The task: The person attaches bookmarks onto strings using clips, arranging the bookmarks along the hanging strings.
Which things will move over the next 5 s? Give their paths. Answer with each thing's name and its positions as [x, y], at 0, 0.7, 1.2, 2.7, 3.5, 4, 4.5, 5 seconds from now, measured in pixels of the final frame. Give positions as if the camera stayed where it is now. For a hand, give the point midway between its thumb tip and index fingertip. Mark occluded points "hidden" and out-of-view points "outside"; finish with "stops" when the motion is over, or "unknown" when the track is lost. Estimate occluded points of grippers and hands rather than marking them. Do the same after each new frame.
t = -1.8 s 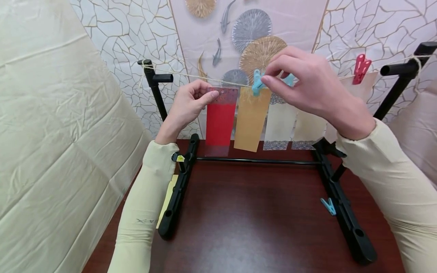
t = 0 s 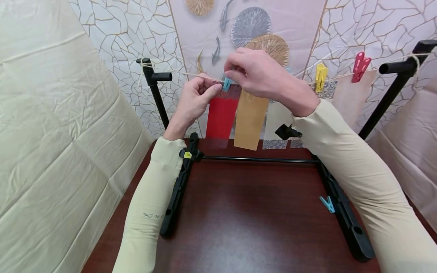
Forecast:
left hand: [225, 87] [225, 89] [225, 93] [198, 115] [181, 138] [168, 146] [163, 160] [166, 167]
right hand: [232, 75] [229, 78] [240, 76] [290, 127] [305, 149] [308, 163] [311, 179] [316, 188]

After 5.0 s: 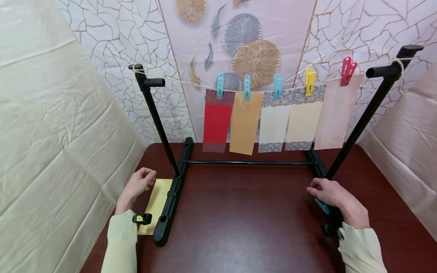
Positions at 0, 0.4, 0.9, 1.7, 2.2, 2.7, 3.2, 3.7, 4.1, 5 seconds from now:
yellow bookmark: [157, 205] [157, 205] [156, 206] [154, 208] [152, 204] [151, 202] [148, 198] [147, 193] [146, 189] [150, 182]
light blue clip: [322, 206] [322, 206] hidden hidden hidden hidden [309, 191] [306, 189] [306, 181] [302, 171]
left hand: [160, 172] [163, 178] [166, 186] [164, 189] [161, 192] [160, 192] [157, 184] [156, 179] [155, 174] [158, 165]
right hand: [310, 189] [311, 194] [310, 197] [311, 195] [313, 200] [312, 196] [308, 189] [304, 182] [306, 177] [301, 167]

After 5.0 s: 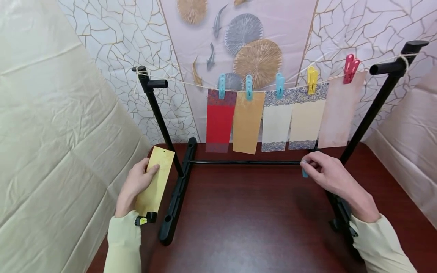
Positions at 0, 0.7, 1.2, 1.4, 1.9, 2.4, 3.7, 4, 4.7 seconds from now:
yellow bookmark: [154, 182] [172, 171] [180, 156] [182, 147] [186, 136] [187, 131] [190, 123] stops
light blue clip: [305, 170] [294, 159] [279, 147] [272, 136] [257, 119] [247, 107] [210, 78] [203, 76] [195, 77]
left hand: [162, 166] [180, 154] [186, 142] [186, 135] [186, 125] [187, 118] [192, 109] stops
right hand: [304, 166] [294, 156] [279, 144] [272, 134] [258, 120] [248, 108] [212, 75] [207, 71] [199, 73]

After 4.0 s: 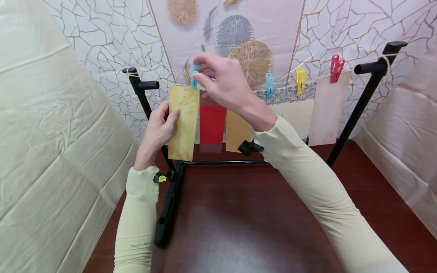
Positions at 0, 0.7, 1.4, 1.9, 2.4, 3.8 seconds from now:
light blue clip: [195, 77] [187, 78] [185, 86] stops
right hand: [198, 72] [190, 74] [187, 81] [187, 79] [195, 80] unknown

